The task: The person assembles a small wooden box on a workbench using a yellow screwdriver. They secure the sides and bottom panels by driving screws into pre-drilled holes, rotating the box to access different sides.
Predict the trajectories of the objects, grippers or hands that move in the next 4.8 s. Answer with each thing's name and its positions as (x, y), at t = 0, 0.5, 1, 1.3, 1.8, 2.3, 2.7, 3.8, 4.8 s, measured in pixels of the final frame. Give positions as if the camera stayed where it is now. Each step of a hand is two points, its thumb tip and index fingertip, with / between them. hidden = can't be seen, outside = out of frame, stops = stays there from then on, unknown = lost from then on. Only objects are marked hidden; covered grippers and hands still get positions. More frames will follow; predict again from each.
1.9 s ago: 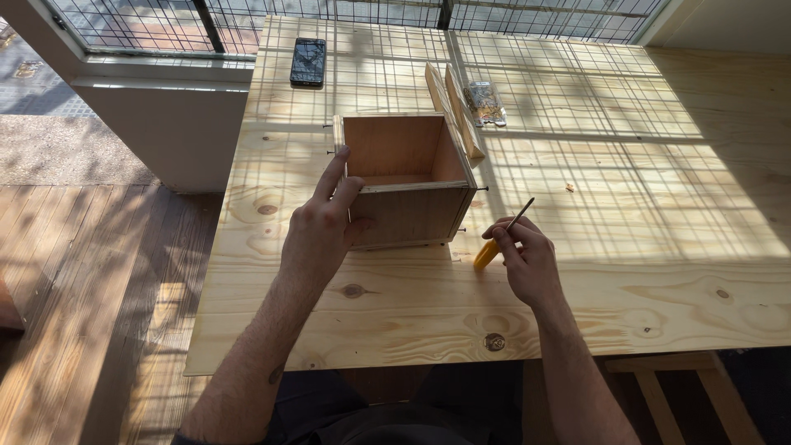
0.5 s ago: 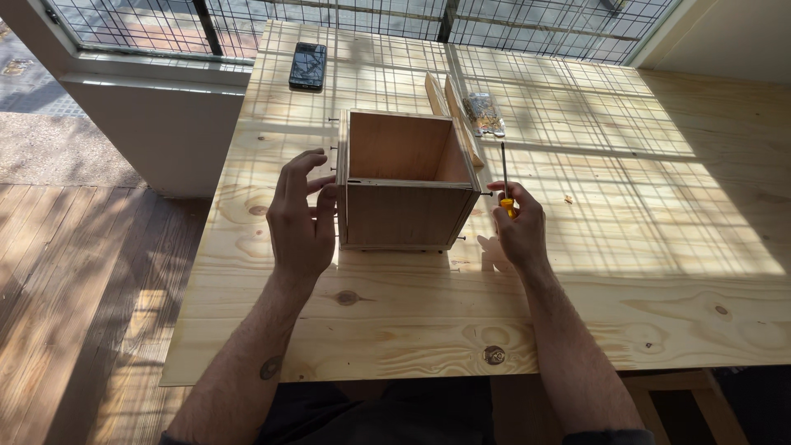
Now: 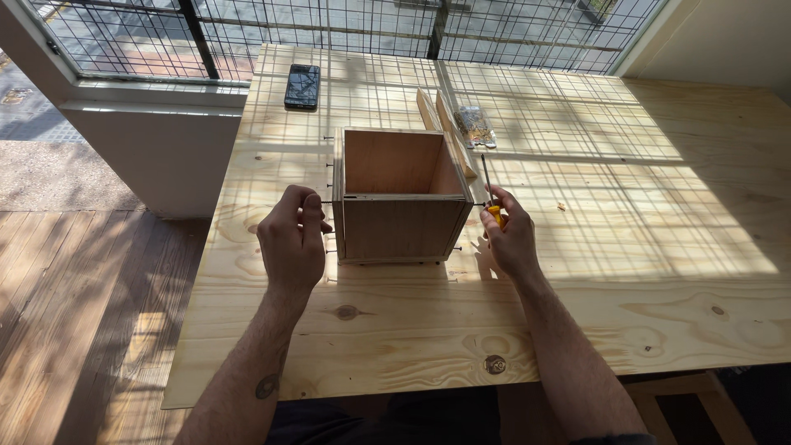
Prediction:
small wooden box: (400, 197) (402, 195) (365, 207) stops
yellow screwdriver: (492, 205) (493, 205) (495, 200) (491, 198) (499, 190) (512, 275) (505, 276) (506, 268) (501, 273)
left hand: (315, 194)/(323, 210) (318, 194)/(325, 225) (271, 175)/(287, 195) (371, 233)/(336, 169) (428, 260)/(407, 202) (427, 258)/(403, 217) (427, 261)/(403, 216) (426, 258)/(402, 219) (423, 254)/(401, 219)
right hand: (488, 217)/(485, 190) (493, 207)/(487, 190) (488, 213)/(493, 187) (499, 201)/(495, 187) (506, 204)/(513, 185) (524, 285)/(524, 272) (517, 288)/(519, 273) (516, 282)/(518, 263) (525, 272)/(508, 276)

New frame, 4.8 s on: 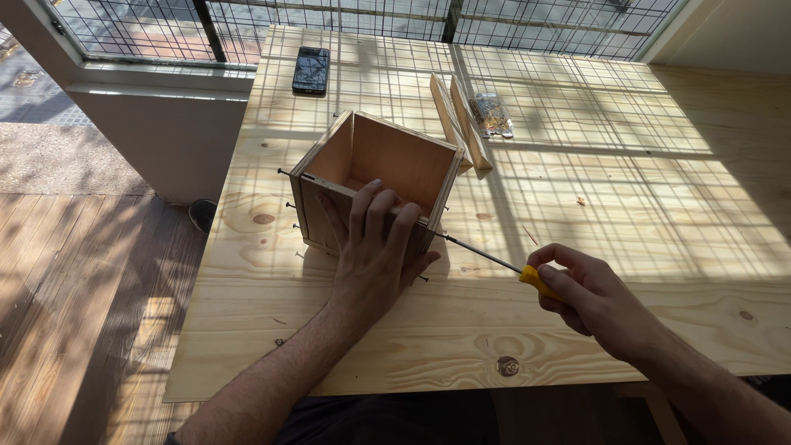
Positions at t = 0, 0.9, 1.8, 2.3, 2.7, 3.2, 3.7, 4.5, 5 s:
yellow screwdriver: (520, 272) (529, 251) (515, 268) (528, 257) (520, 267) (517, 266) (526, 254) (519, 265) (517, 264)
right hand: (547, 272)/(527, 275) (543, 277)/(544, 254) (538, 258)/(519, 292) (541, 271)/(546, 246) (536, 291)/(526, 277) (544, 267)/(528, 260) (544, 270)/(543, 249) (532, 275)/(531, 253) (534, 270)/(525, 278)

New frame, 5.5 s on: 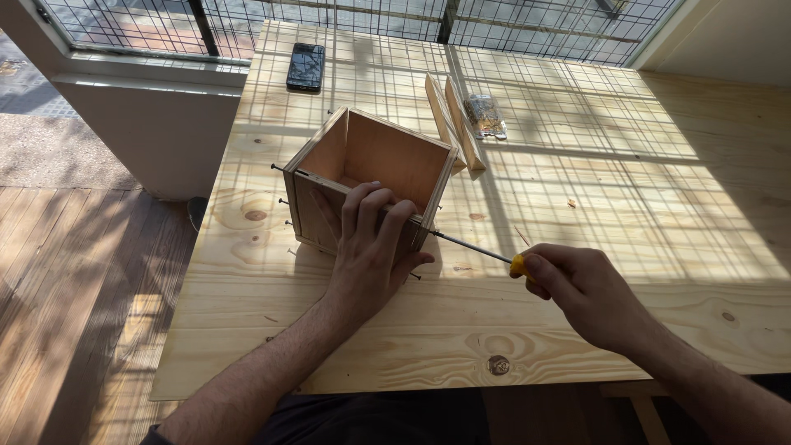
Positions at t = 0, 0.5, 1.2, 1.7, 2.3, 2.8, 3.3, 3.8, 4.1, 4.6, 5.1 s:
yellow screwdriver: (512, 263) (514, 251) (511, 255) (501, 267) (504, 267) (498, 257) stops
right hand: (527, 261)/(523, 264) (521, 269)/(519, 248) (522, 281)/(515, 259) (527, 256)/(497, 287) (518, 273)/(518, 261) (512, 279)/(509, 259) (512, 260)/(487, 253) (512, 280)/(504, 258) (507, 268)/(491, 268) (502, 274)/(486, 255) (506, 263)/(476, 255)

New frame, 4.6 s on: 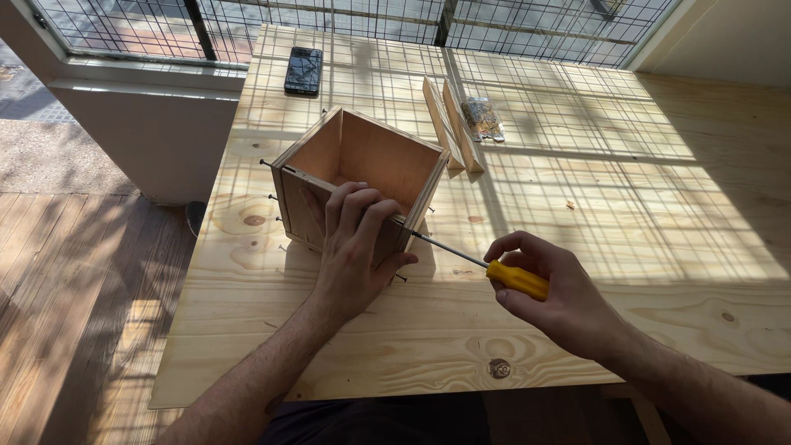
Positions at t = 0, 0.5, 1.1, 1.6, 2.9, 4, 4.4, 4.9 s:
small wooden box: (358, 190) (358, 189) (359, 189) (360, 189) (366, 184) (374, 186) (376, 188) (401, 204)
yellow screwdriver: (487, 267) (488, 264) (487, 266) (485, 267) (447, 239) (460, 213) (462, 214) (479, 207)
left hand: (418, 256)/(396, 214) (419, 258)/(398, 214) (418, 255)/(397, 213) (419, 255)/(398, 213) (266, 167)/(277, 180) (369, 254)/(342, 198) (380, 258)/(368, 183) (479, 266)/(447, 189)
right hand: (497, 279)/(481, 259) (501, 268)/(471, 260) (498, 278)/(474, 259) (488, 268)/(453, 248) (419, 246)/(440, 245) (444, 207)/(440, 221) (442, 209)/(437, 222) (463, 202)/(454, 214)

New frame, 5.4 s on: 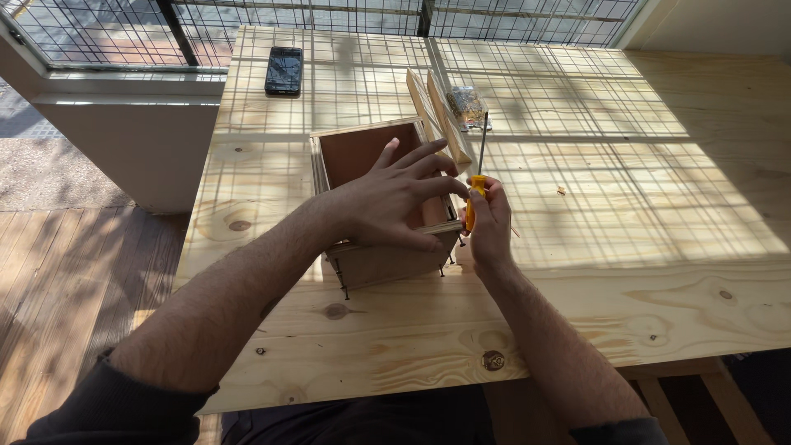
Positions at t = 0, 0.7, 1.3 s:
small wooden box: (383, 204) (346, 203) (345, 203)
yellow screwdriver: (478, 178) (512, 242) (518, 231)
left hand: (447, 255)/(474, 201) (429, 209)/(423, 146) (429, 210)/(425, 138)
right hand: (474, 199)/(467, 188) (522, 254)/(520, 234) (533, 243)/(524, 222)

